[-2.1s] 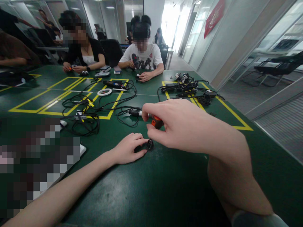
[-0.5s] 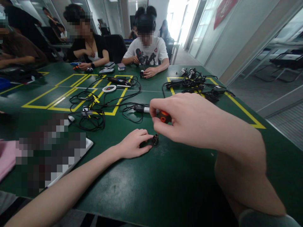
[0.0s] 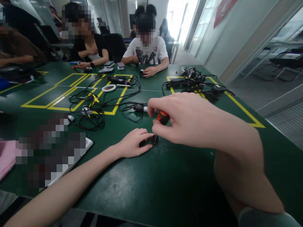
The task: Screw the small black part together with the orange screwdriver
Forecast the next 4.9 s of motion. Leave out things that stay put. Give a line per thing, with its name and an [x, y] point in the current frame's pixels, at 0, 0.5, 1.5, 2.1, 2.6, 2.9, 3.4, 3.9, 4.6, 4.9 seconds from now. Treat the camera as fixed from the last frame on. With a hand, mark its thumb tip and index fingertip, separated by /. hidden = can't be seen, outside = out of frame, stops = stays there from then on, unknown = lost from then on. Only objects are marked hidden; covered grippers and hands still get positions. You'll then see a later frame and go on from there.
right hand: [154, 120]/[155, 121] [152, 120]/[155, 120] [156, 120]/[153, 120] [142, 113]/[156, 118] [145, 115]/[158, 118] [155, 112]/[158, 116] [148, 112]/[158, 118] [151, 118]/[158, 120] [147, 116]/[158, 123] [145, 116]/[159, 122]

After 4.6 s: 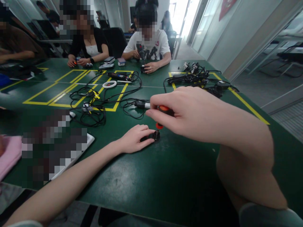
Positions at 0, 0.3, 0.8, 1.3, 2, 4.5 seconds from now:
right hand: [149, 112]/[159, 119] [147, 112]/[160, 119] [151, 107]/[157, 116] [155, 111]/[158, 116] [150, 111]/[157, 114] [153, 116]/[150, 116]

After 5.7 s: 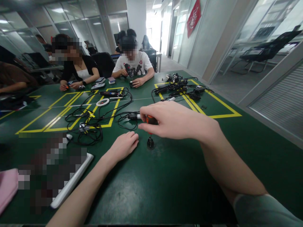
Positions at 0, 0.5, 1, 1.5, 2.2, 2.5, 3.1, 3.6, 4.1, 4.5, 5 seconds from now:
left hand: [136, 141]/[135, 144] [136, 141]/[139, 142] [136, 143]/[141, 142] [150, 152]/[151, 139] [151, 149]/[153, 141] [152, 149]/[153, 141] [151, 149]/[153, 141] [151, 149]/[153, 142] [151, 149]/[153, 142] [151, 149]/[153, 142] [149, 148]/[152, 144]
right hand: [142, 126]/[148, 125] [148, 130]/[140, 128] [143, 124]/[142, 127] [145, 127]/[140, 129] [143, 130]/[145, 126] [143, 128]/[145, 128] [139, 127]/[147, 127] [143, 126]/[146, 126] [143, 129]/[147, 127] [141, 130]/[147, 126] [139, 130]/[145, 126]

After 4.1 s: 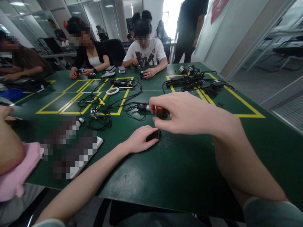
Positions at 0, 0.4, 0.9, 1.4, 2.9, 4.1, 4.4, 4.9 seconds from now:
right hand: [154, 118]/[158, 117] [152, 119]/[158, 117] [150, 119]/[155, 116] [148, 119]/[157, 117] [157, 117]/[156, 115] [155, 111]/[157, 114] [151, 113]/[157, 114] [154, 112]/[157, 115]

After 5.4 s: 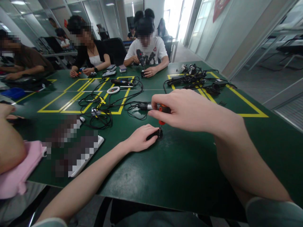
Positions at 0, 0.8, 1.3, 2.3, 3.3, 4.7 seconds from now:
left hand: [157, 137]/[160, 136] [157, 137]/[163, 129] [159, 139]/[162, 134] stops
right hand: [149, 112]/[158, 114] [157, 111]/[155, 111] [154, 113]/[157, 113] [153, 115]/[158, 114] [157, 113]/[160, 113] [157, 112]/[160, 113]

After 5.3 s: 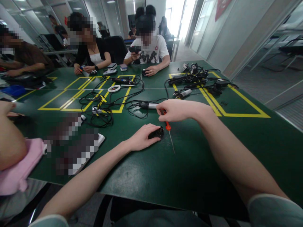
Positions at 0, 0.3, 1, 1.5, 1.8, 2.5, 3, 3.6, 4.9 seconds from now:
orange and black screwdriver: [168, 127] [175, 130] stops
small black part: [158, 132] [158, 128] [147, 129] [149, 128] [150, 128] [152, 119] [153, 120] [161, 120] [169, 128]
left hand: [160, 140]/[162, 133] [160, 134]/[160, 132] [149, 122]/[150, 131] [150, 122]/[150, 132] [149, 123]/[147, 132] [154, 121]/[154, 121] [157, 125]/[150, 121] [158, 132]/[160, 132] [162, 138]/[161, 136]
right hand: [160, 119]/[162, 119] [159, 118]/[160, 124] [149, 128]/[152, 127] [156, 131]/[152, 127] [159, 134]/[152, 127] [153, 127]/[151, 117] [155, 132]/[151, 121] [162, 130]/[157, 121] [171, 136]/[165, 126]

